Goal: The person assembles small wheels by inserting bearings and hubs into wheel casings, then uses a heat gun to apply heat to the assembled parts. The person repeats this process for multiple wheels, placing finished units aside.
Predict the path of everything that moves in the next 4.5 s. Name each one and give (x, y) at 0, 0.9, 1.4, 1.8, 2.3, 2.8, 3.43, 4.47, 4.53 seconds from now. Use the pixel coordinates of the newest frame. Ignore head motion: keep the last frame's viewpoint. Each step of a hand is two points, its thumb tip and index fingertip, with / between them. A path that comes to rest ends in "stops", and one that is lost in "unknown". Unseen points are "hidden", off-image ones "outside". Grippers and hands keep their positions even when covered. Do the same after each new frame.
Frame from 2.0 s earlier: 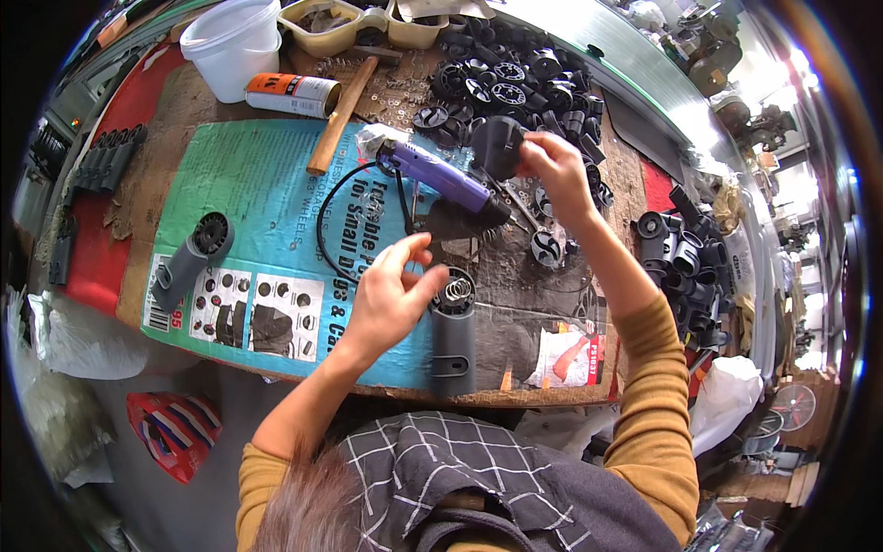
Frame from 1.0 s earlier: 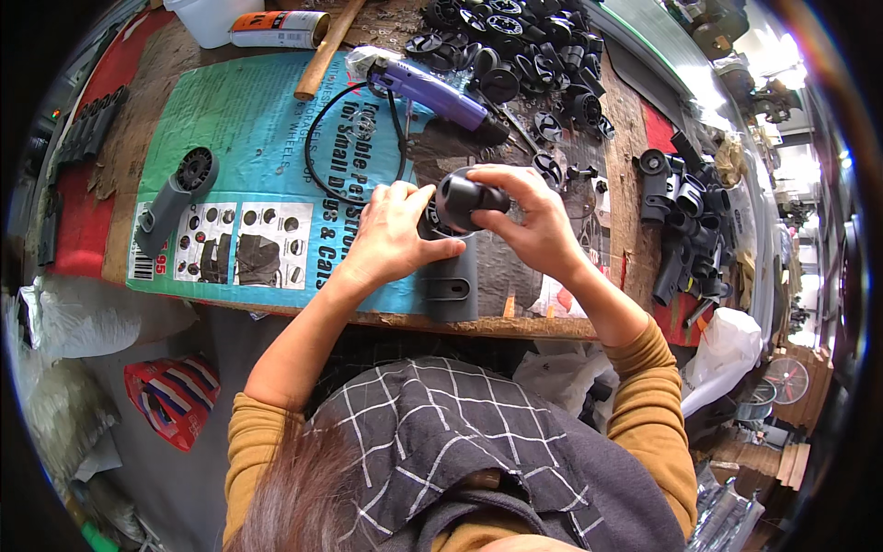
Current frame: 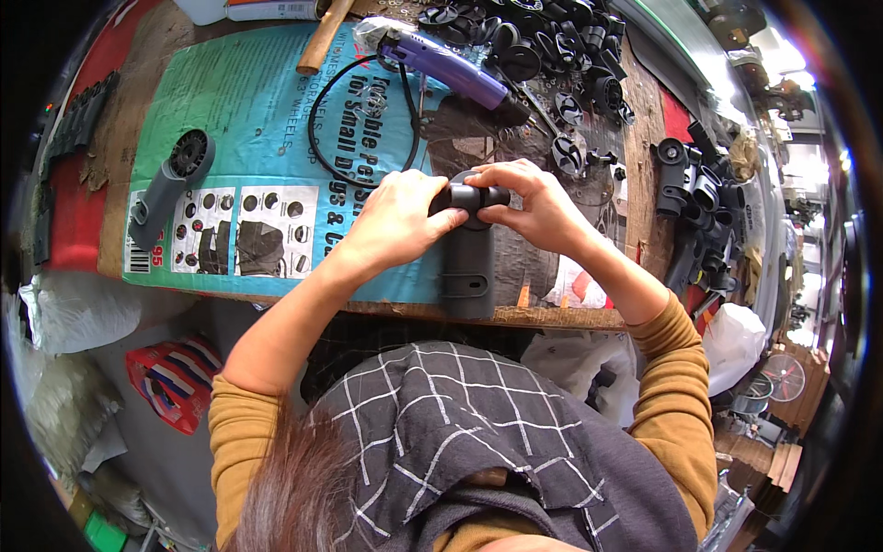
gray plastic wheel casing with tube: (468, 262) (473, 267) (484, 229) (465, 265) (462, 266) (462, 271) (459, 264) (474, 266) (474, 266)
dark round plastic hub cap with socket: (470, 197) (516, 224) (492, 215) hidden hidden hidden hidden hidden hidden
purple corded power tool: (450, 72) (450, 72) (450, 72) (450, 72) (450, 72) (450, 72) (450, 72) (574, 69) (592, 88)
left hand: (463, 217)/(442, 192) (528, 237)/(515, 203) (495, 235)/(492, 176) (505, 216)/(475, 169) (503, 225)/(487, 182) (499, 222)/(481, 173) (507, 215)/(481, 172) (502, 213)/(501, 202) (502, 213)/(501, 201)
right hand: (483, 215)/(472, 182) (498, 273)/(493, 210) (501, 238)/(519, 210) (499, 236)/(497, 224) (536, 96)/(539, 94) (487, 208)/(487, 200) (577, 176)/(586, 178) (518, 98)/(556, 53) (536, 111)/(581, 74)

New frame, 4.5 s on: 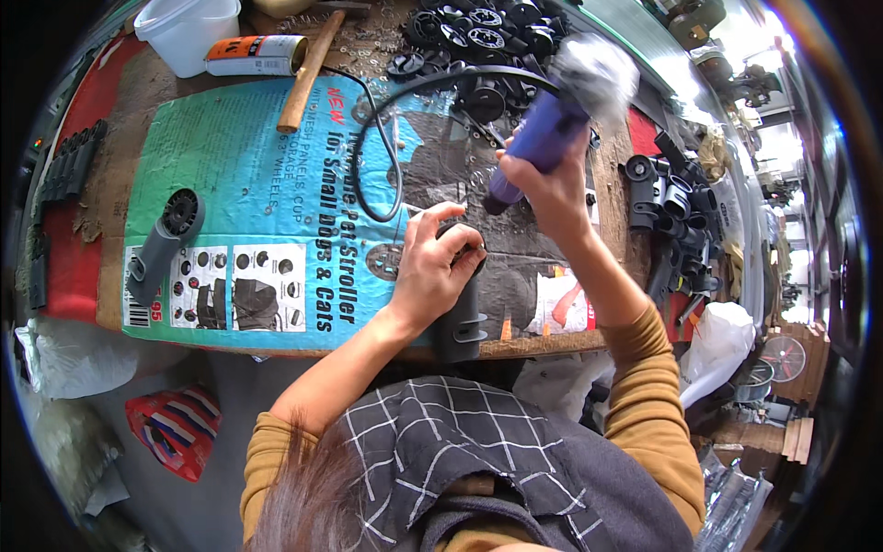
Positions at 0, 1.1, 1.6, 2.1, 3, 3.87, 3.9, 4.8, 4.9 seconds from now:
gray plastic wheel casing with tube: (458, 304) (457, 308) (461, 311) (466, 321) (461, 277) (633, 261) stops
gray plastic wheel casing with tube: (164, 244) (164, 244) (164, 244) (164, 244) (164, 244) (415, 280) (432, 282) (464, 281) (464, 283)
purple corded power tool: (552, 127) (635, 249) (604, 266) (588, 240) (440, 108) stops
left hand: (478, 254)/(476, 243) (482, 259)/(473, 244) (472, 259)/(467, 229) (466, 255)/(464, 217) (453, 218)/(444, 197) (440, 259)/(407, 192) (453, 260)/(417, 196) (474, 277)/(438, 216) (474, 280)/(437, 217)
right hand: (501, 155)/(542, 112) (642, 261)/(591, 201) (590, 284)/(561, 209) (558, 271)/(546, 172) (458, 180)/(480, 117) (501, 182)/(514, 186) (493, 177)/(506, 181) (488, 233)/(496, 194) (522, 170)/(539, 143)

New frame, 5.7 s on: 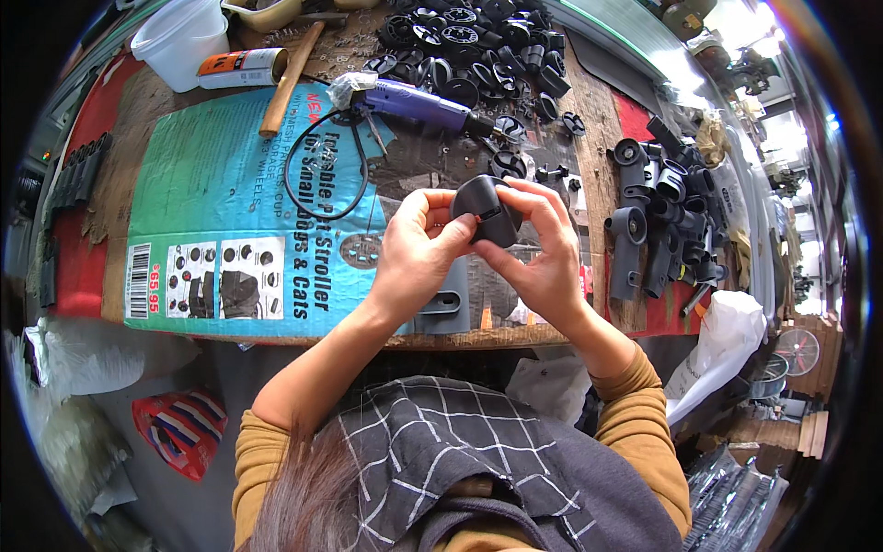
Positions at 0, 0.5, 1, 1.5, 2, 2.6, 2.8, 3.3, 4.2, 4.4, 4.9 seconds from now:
gray plastic wheel casing with tube: (444, 293) (443, 274) (447, 284) (449, 286) (466, 307) (493, 304) (494, 299) (474, 308) (431, 280) (430, 286) (433, 279)
dark round plastic hub cap with socket: (486, 211) (478, 210) (447, 228) (466, 234) (463, 266) (464, 297) (463, 294) (455, 268) (489, 234) (500, 220) (488, 229)
left hand: (468, 212)/(464, 204) (448, 267)/(420, 206) (441, 248)/(431, 229) (474, 214)/(458, 230) (486, 288)/(448, 245) (496, 305)/(444, 265) (487, 292)/(442, 263) (466, 222)/(434, 238) (437, 277)/(408, 212) stops
right hand: (486, 250)/(503, 195) (493, 233)/(492, 199) (463, 246)/(445, 213) (467, 252)/(473, 209) (461, 315)/(459, 251) (467, 322)/(478, 283) (466, 316)/(482, 280) (443, 295)/(461, 266) (471, 241)/(482, 203) (435, 244)/(429, 218) (506, 237)/(496, 209)

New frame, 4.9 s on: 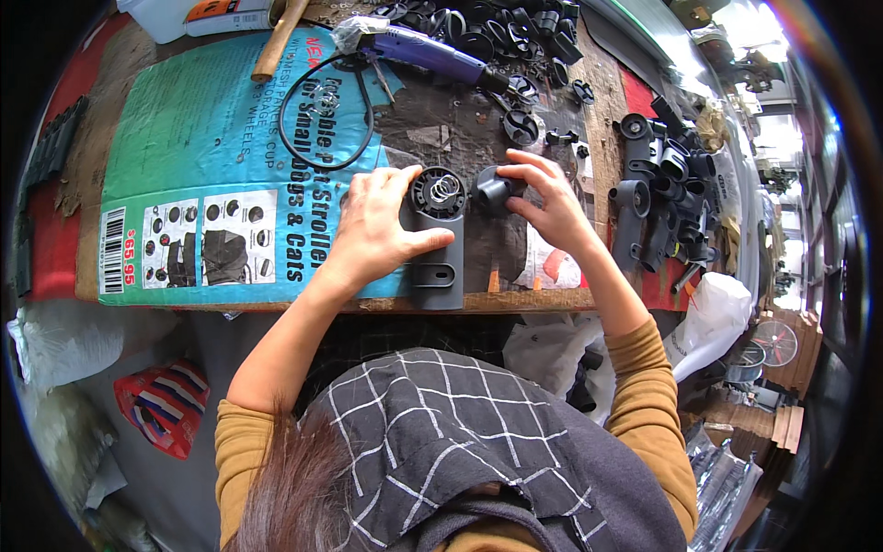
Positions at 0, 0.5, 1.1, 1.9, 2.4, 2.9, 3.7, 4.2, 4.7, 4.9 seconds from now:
gray plastic wheel casing with tube: (439, 239) (437, 255) (436, 260) (476, 250) (473, 271) (451, 228) (421, 254) (421, 266) (437, 255) (450, 250)
dark round plastic hub cap with socket: (497, 189) (442, 190) (456, 206) (462, 272) (439, 264) hidden hidden hidden hidden hidden
left hand: (444, 237)/(413, 168) (442, 226)/(413, 170) (455, 188)/(414, 201) (491, 299)/(439, 234) (458, 253)/(420, 234) (396, 189)/(381, 157) (430, 221)/(420, 175) (415, 227)/(416, 185) (446, 218)/(442, 182) (466, 213)/(458, 181)
right hand: (514, 199)/(506, 169) (451, 204)/(445, 172) (448, 213)/(451, 181) (461, 298)/(474, 254) (442, 274)/(470, 251) (414, 233)/(418, 208) (419, 192)/(402, 188) (407, 206)/(396, 200) (519, 180)/(518, 183) (554, 151)/(556, 152)

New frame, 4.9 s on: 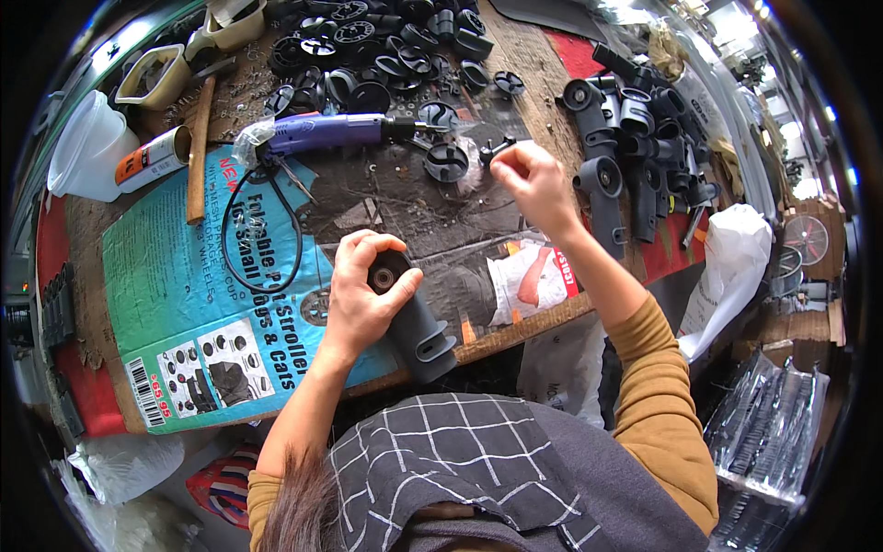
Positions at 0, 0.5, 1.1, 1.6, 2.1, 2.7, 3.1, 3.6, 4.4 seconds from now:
purple corded power tool: (327, 132) (327, 132) (327, 132) (327, 132) (327, 132) (327, 132) (327, 132) (327, 132) (446, 114)
right hand: (494, 167)/(498, 165) (432, 120)/(435, 115) (416, 117)/(420, 111) (435, 116)/(437, 112) (423, 126)/(428, 120) (412, 242)/(415, 232) (445, 99)/(457, 97) (404, 273)/(417, 267) (408, 167)/(428, 91)

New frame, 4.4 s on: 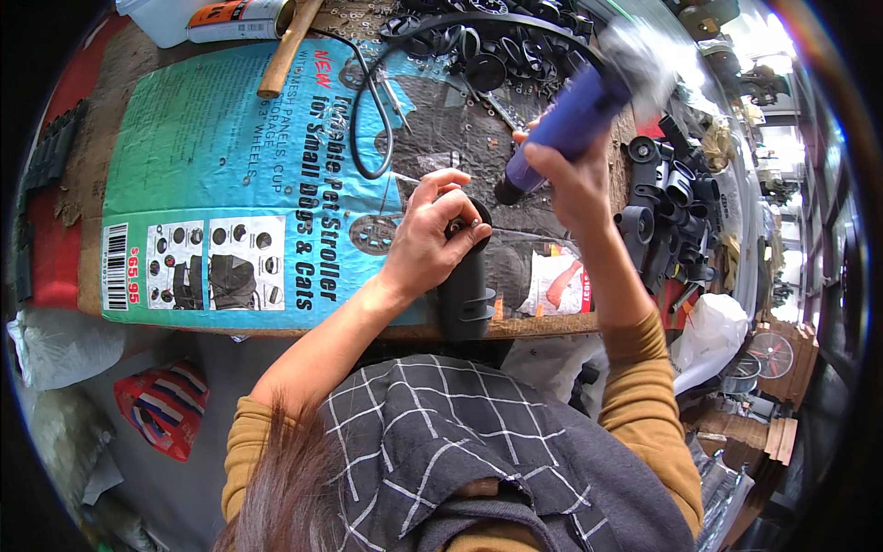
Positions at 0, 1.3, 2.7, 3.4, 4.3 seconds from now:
purple corded power tool: (577, 117) (644, 258) (615, 250) (632, 243) (664, 252)
left hand: (485, 233)/(471, 223) (483, 241)/(470, 220) (490, 236)/(477, 193) stops
right hand: (526, 142)/(562, 91) (671, 306)/(628, 162) (615, 301)/(587, 152) (632, 278)/(593, 146) (696, 283)/(650, 154)

